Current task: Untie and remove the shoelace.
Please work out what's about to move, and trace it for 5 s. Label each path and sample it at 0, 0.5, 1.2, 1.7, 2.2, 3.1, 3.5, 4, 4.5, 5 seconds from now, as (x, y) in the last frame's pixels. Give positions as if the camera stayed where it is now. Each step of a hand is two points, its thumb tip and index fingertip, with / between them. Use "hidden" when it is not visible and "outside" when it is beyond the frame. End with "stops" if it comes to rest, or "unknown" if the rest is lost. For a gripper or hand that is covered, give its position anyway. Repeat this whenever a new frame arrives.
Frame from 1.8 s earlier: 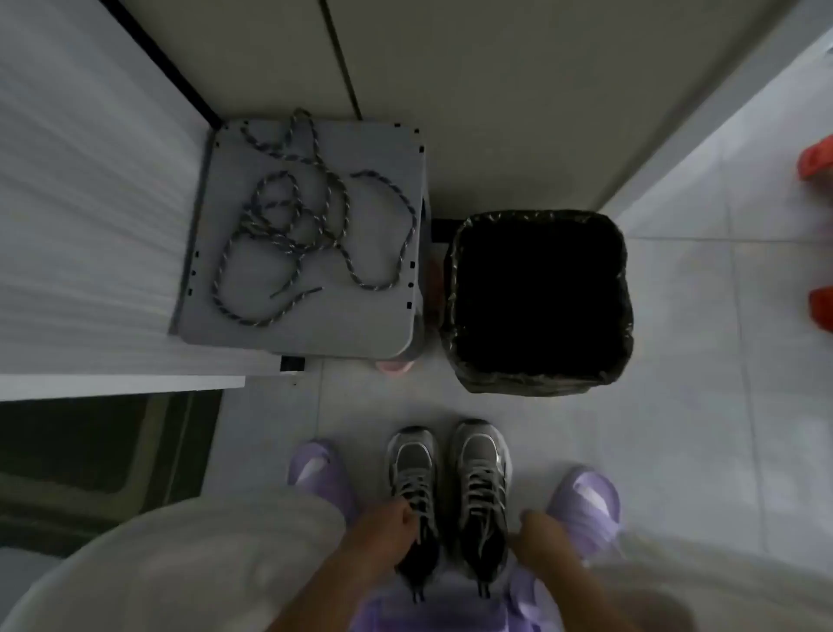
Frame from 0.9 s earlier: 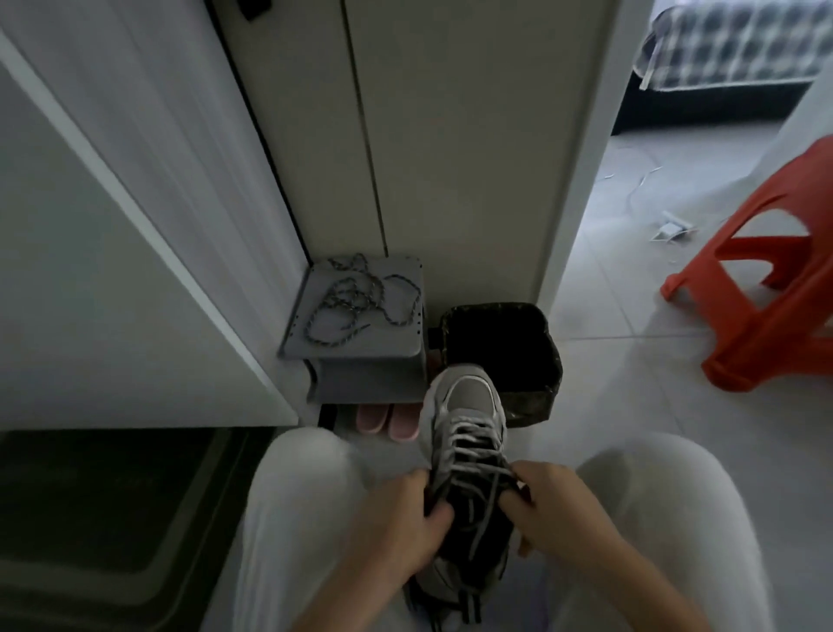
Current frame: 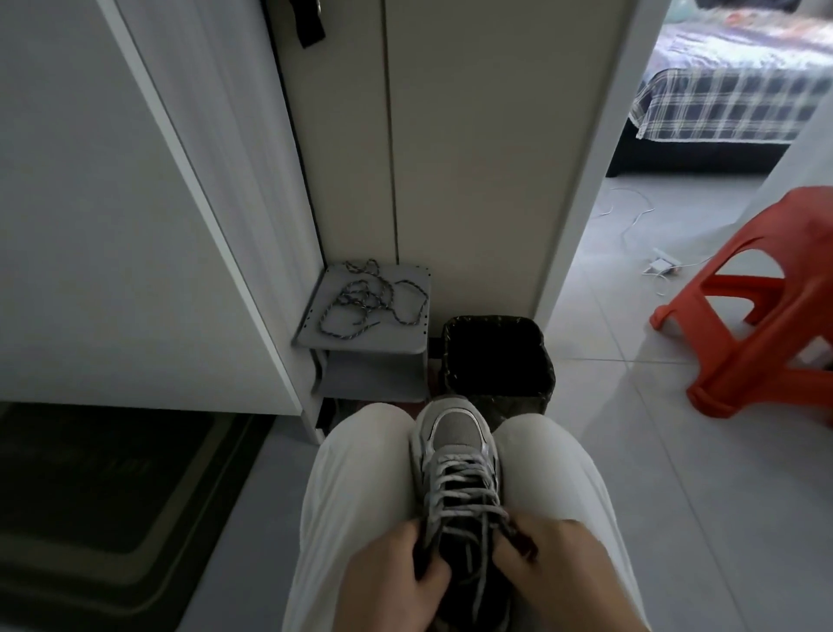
grey and silver sneaker: (462, 519) (471, 516) (477, 524) (477, 518) (474, 516) (476, 512) (476, 510) (475, 513) (476, 516) (475, 520)
light grey shoelace: (463, 493) (472, 493) (476, 494) (478, 490) (477, 490) (488, 488) (491, 492) (495, 488) (506, 486) (507, 479)
left hand: (450, 537)/(438, 507) (460, 540)/(448, 486) (461, 547)/(457, 498) (504, 566)/(509, 519) (451, 585)/(485, 537) (496, 565)/(498, 532) stops
right hand: (480, 535)/(480, 515) (491, 546)/(512, 570) (494, 547)/(510, 534) (502, 528)/(508, 534) (490, 505)/(503, 503) (499, 529)/(507, 522) (499, 538)/(509, 540) (523, 508)/(529, 514) (548, 494)/(549, 508) (562, 493)/(561, 506)

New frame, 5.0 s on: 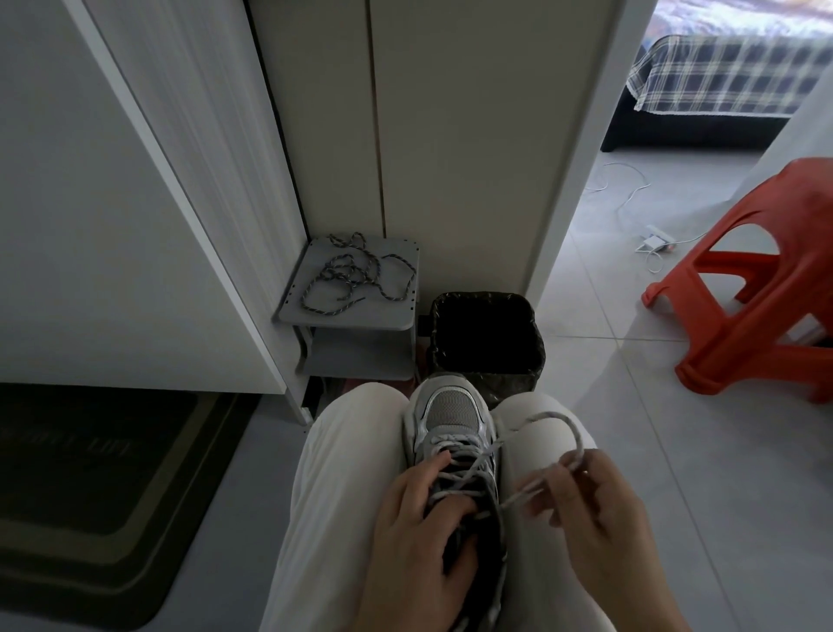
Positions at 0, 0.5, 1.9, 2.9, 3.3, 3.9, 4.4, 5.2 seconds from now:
light grey shoelace: (492, 456) (488, 451) (455, 458) (445, 464) (443, 463) (443, 458) (450, 454) (457, 464)
left hand: (477, 542)/(480, 513) (474, 533)/(476, 520) (429, 472)/(421, 482) (437, 494)/(415, 503) (385, 439)/(379, 445) (384, 461)/(383, 468) (437, 495)/(422, 481) (290, 543)/(284, 513)
right hand: (549, 469)/(548, 483) (564, 456)/(555, 469) (446, 534)/(455, 519) (438, 521)/(451, 518) (439, 551)/(449, 525) (443, 552)/(449, 535) (432, 544)/(445, 533) (500, 488)/(502, 489)

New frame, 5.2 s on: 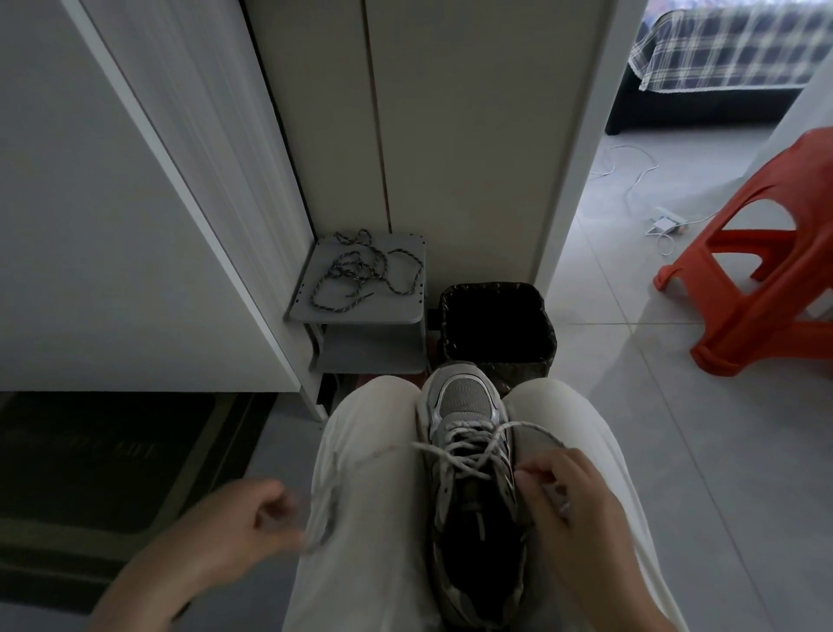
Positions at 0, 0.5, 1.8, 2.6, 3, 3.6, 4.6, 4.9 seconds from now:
light grey shoelace: (471, 451) (477, 445) (494, 440) (490, 440) (488, 439) (492, 431) (489, 437) (487, 438)
left hand: (311, 532)/(304, 504) (468, 492)/(445, 424) (469, 505)/(452, 437) (466, 503)/(452, 443) (462, 502)/(446, 441) (462, 503)/(446, 442) (445, 424)/(446, 446) (442, 470)/(438, 469)
right hand: (515, 472)/(517, 472) (506, 441)/(512, 459) (556, 410)/(569, 424) (498, 478)/(503, 480) (518, 463)/(519, 459) (497, 472)/(505, 477) (483, 509)/(495, 441) (483, 510)/(496, 443)

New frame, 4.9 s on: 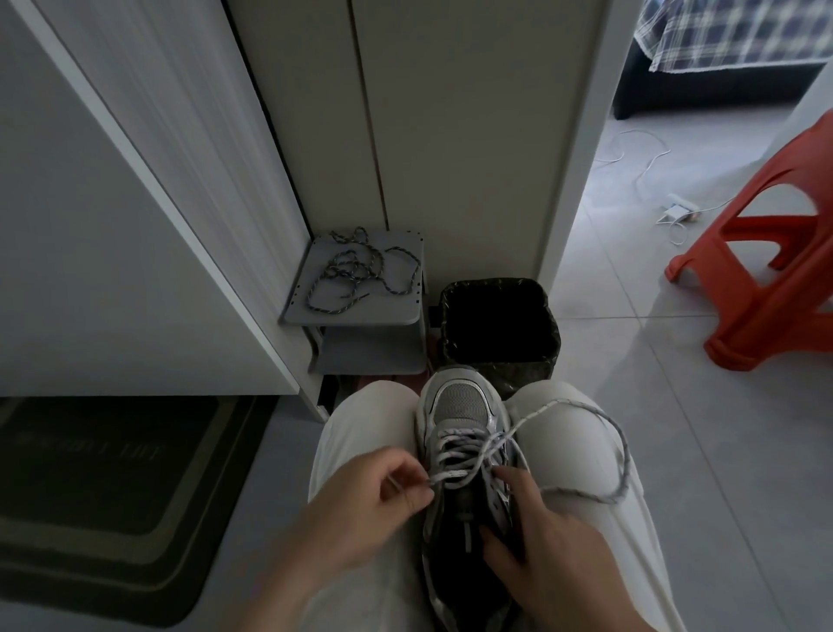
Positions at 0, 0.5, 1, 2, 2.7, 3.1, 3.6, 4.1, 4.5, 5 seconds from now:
light grey shoelace: (479, 451) (471, 455) (464, 455) (467, 450) (466, 456) (468, 467) (469, 455) (473, 455) (473, 449) (478, 447)
left hand: (432, 484)/(427, 483) (402, 425)/(392, 437) (358, 397)/(357, 402) (435, 470)/(424, 492) (389, 458)/(359, 400) (443, 476)/(428, 499) (460, 512)/(440, 447) (452, 511)/(439, 446) (450, 504)/(432, 442) (447, 502)/(436, 441)
right hand: (474, 527)/(489, 455) (477, 530)/(491, 453) (480, 527)/(488, 453) (481, 536)/(489, 462) (501, 462)/(502, 453) (490, 470)/(499, 476) (485, 422)/(499, 436) (508, 432)/(528, 451) (481, 468)/(491, 473) (489, 470)/(495, 477)

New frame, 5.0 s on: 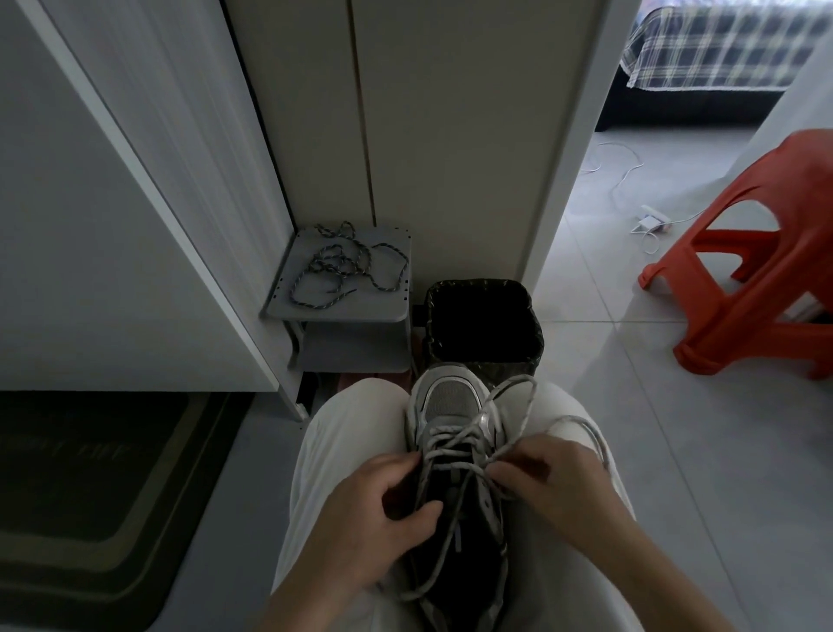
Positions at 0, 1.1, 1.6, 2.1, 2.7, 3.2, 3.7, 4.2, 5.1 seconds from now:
light grey shoelace: (474, 446) (471, 445) (487, 440) (478, 441) (470, 440) (464, 433) (465, 436) (468, 435) (456, 432)
left hand: (444, 501)/(430, 439) (440, 500)/(431, 443) (441, 504)/(436, 445) (433, 504)/(439, 448) (434, 455)/(430, 461) (431, 425)/(424, 441) (426, 444)/(414, 465) (431, 441)/(412, 472) (366, 395)/(367, 436)
right hand: (484, 469)/(491, 475) (500, 454)/(508, 455) (551, 410)/(557, 379) (501, 447)/(504, 472) (464, 486)/(482, 477) (447, 491)/(461, 469) (448, 481)/(448, 477) (448, 485)/(457, 491) (451, 470)/(447, 471)

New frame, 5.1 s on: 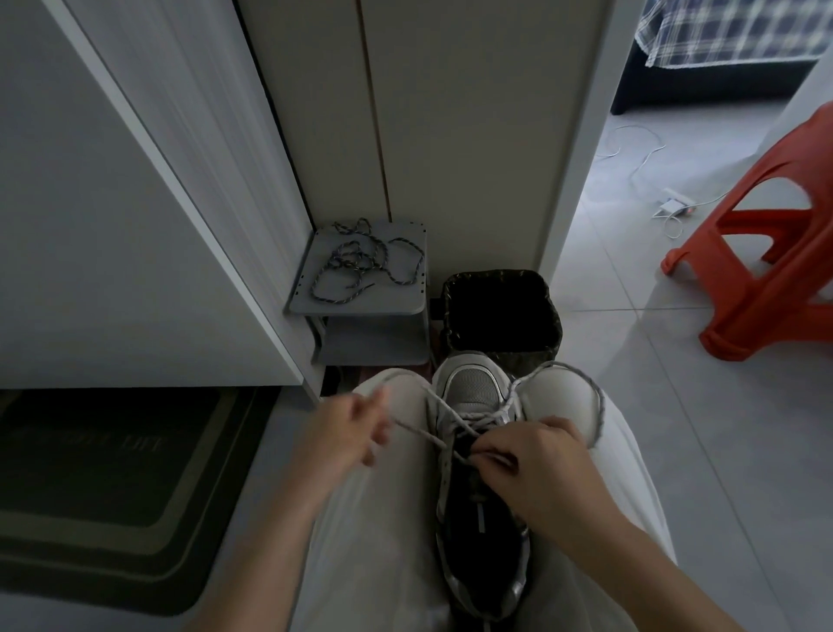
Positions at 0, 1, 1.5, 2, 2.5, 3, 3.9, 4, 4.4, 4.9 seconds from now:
light grey shoelace: (474, 417) (472, 423) (474, 418) (472, 421) (477, 445) (485, 434) (481, 424) (479, 423) (488, 420) (491, 421)
left hand: (386, 383)/(389, 422) (435, 443)/(436, 401) (337, 401)/(338, 405) (444, 415)/(448, 378) (441, 457)/(424, 474) (486, 438)/(469, 409) (460, 448)/(469, 413) stops
right hand: (470, 452)/(466, 454) (477, 458)/(472, 451) (481, 453)/(476, 450) (502, 435)/(495, 412) (495, 435)/(506, 444) (490, 395)/(505, 403) (489, 390)/(496, 394) (480, 398)/(490, 395) (510, 393)/(521, 399) (525, 386)/(537, 407)

